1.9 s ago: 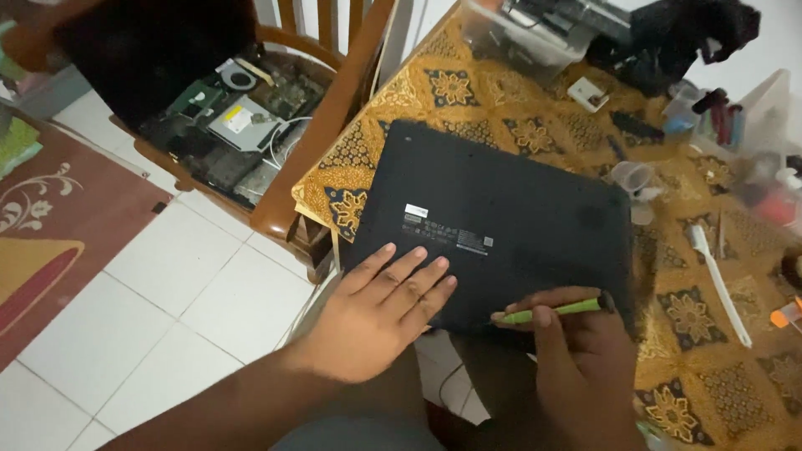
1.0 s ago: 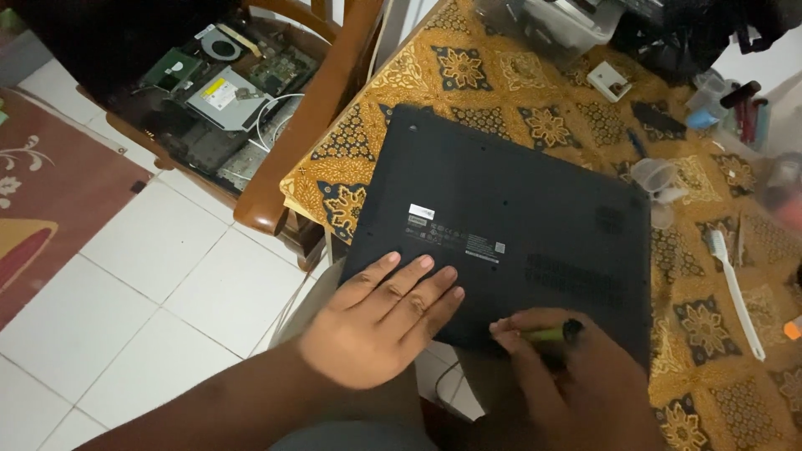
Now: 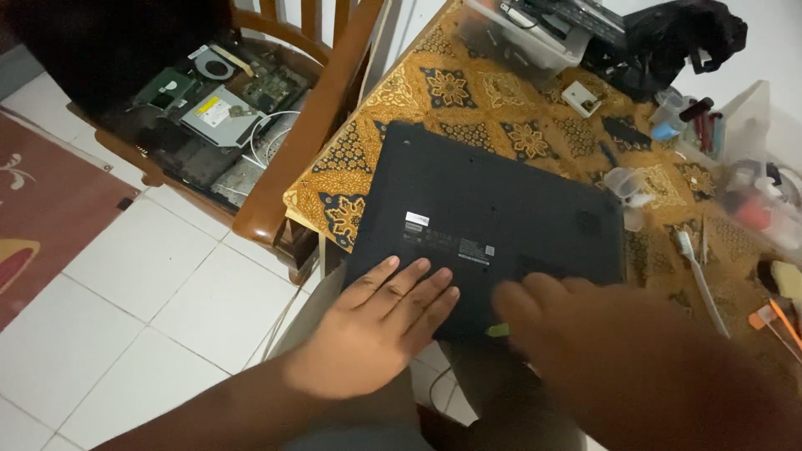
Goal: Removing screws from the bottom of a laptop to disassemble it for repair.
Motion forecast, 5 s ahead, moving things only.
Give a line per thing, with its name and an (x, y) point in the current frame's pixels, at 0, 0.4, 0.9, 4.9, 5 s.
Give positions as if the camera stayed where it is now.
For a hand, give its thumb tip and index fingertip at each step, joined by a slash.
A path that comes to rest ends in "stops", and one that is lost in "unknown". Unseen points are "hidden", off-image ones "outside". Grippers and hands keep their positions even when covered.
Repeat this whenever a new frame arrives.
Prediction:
green precision screwdriver: (504, 330) (502, 330) (506, 335) (714, 307) (703, 304)
left hand: (436, 322)/(455, 293) (433, 321)/(457, 295) (305, 301)/(334, 281) (515, 388)/(483, 387) (540, 359)/(526, 369)
right hand: (538, 358)/(528, 342) (550, 360)/(529, 341) (560, 397)/(530, 351) (726, 303)/(717, 308) (719, 303)/(705, 306)

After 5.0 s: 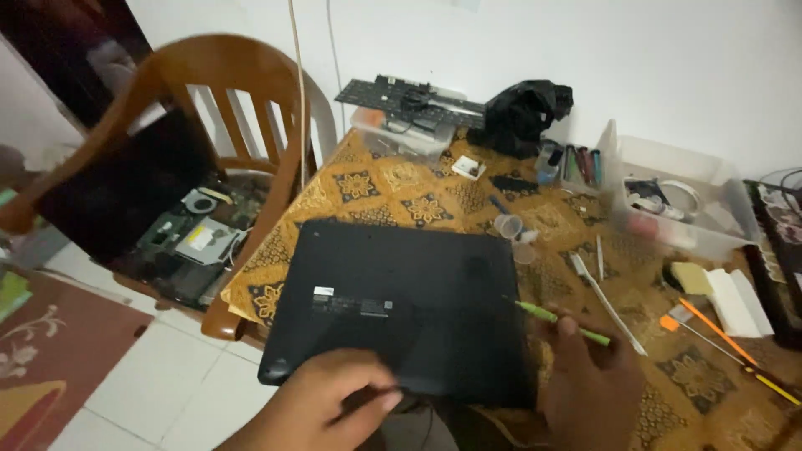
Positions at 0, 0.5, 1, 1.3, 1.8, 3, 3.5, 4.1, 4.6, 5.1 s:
green precision screwdriver: (561, 323) (591, 358) (588, 370) (580, 368) (406, 358) (290, 357) (286, 342) (305, 347) (305, 352) (295, 355)
left hand: (400, 396)/(391, 408) (489, 324)/(497, 302) (469, 325)/(464, 332) (351, 344)/(360, 341) (255, 392)/(234, 380) (229, 397)/(216, 377) (230, 388)/(222, 378) (216, 401)/(240, 383) (219, 417)/(245, 381) (229, 414)/(239, 374)
right hand: (570, 319)/(566, 324) (602, 355)/(592, 357) (596, 364)/(581, 358) (591, 366)/(587, 363) (416, 350)/(406, 350) (267, 351)/(271, 376) (270, 339)/(283, 352) (292, 348)/(287, 367) (289, 353)/(294, 365) (283, 358)/(278, 371)

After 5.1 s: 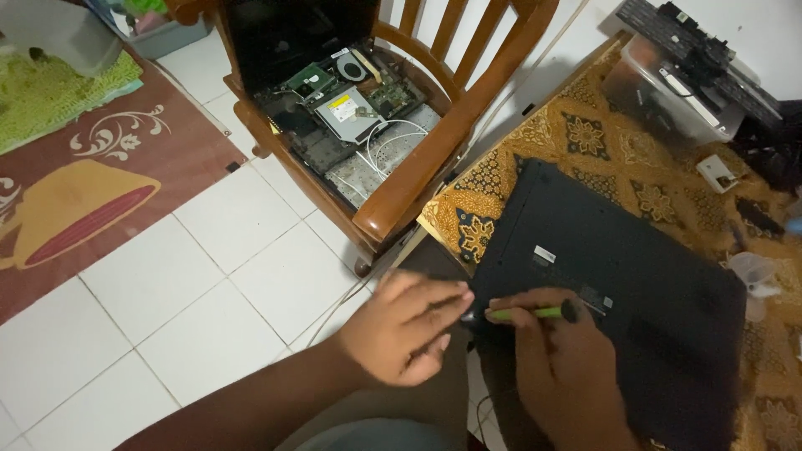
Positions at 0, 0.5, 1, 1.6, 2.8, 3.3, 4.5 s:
green precision screwdriver: (533, 312) (528, 298) (523, 296) (520, 302) (497, 307) stops
left hand: (443, 336)/(468, 303) (469, 307)/(461, 322) (474, 309)/(463, 321) (475, 307)/(465, 319) (470, 302)/(465, 309) (468, 301)/(461, 312) (471, 308)/(466, 310)
right hand: (523, 310)/(497, 315) (514, 299)/(494, 314) (505, 301)/(498, 316) (498, 303)/(489, 300) (539, 343)/(531, 326) (540, 327)/(525, 325) (543, 336)/(515, 305)

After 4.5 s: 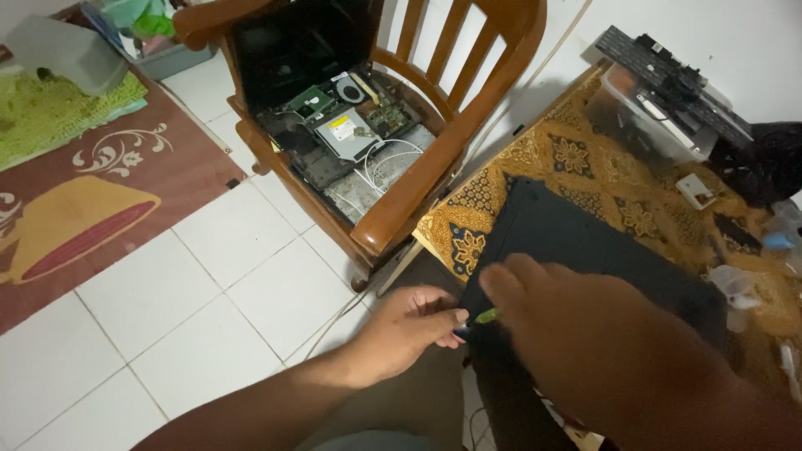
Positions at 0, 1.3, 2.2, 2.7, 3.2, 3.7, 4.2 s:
black laptop: (591, 301) (602, 309) (629, 372) (651, 394) (728, 391) (678, 356) (689, 360)
green precision screwdriver: (491, 316) (551, 340) (703, 443) outside outside outside (775, 275)
left hand: (464, 317)/(460, 319) (469, 329)/(469, 319) (498, 320)/(482, 302) (536, 328)/(527, 311) (545, 280)/(541, 278) (538, 261)/(530, 269) (558, 295)/(503, 264)
right hand: (532, 342)/(505, 313) (551, 359)/(559, 356) outside outside outside outside (782, 267)/(782, 281)

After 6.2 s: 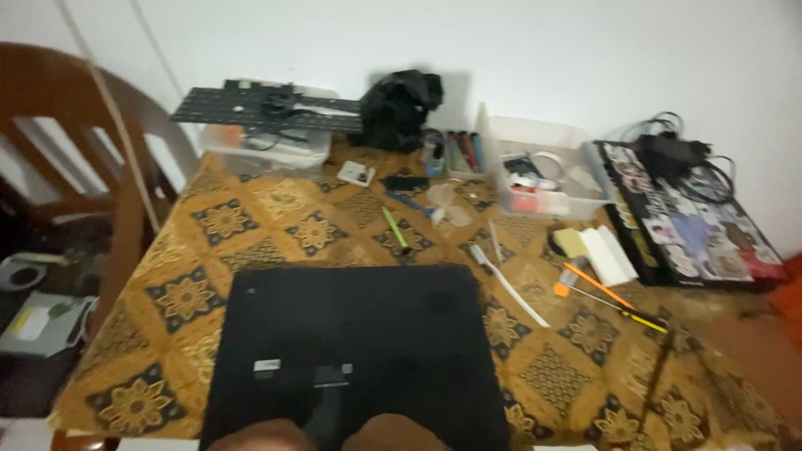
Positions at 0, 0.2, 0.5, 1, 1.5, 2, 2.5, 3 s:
green precision screwdriver: (395, 228) (395, 228) (395, 228) (390, 227) (434, 221) (460, 231) (435, 243) (436, 240)

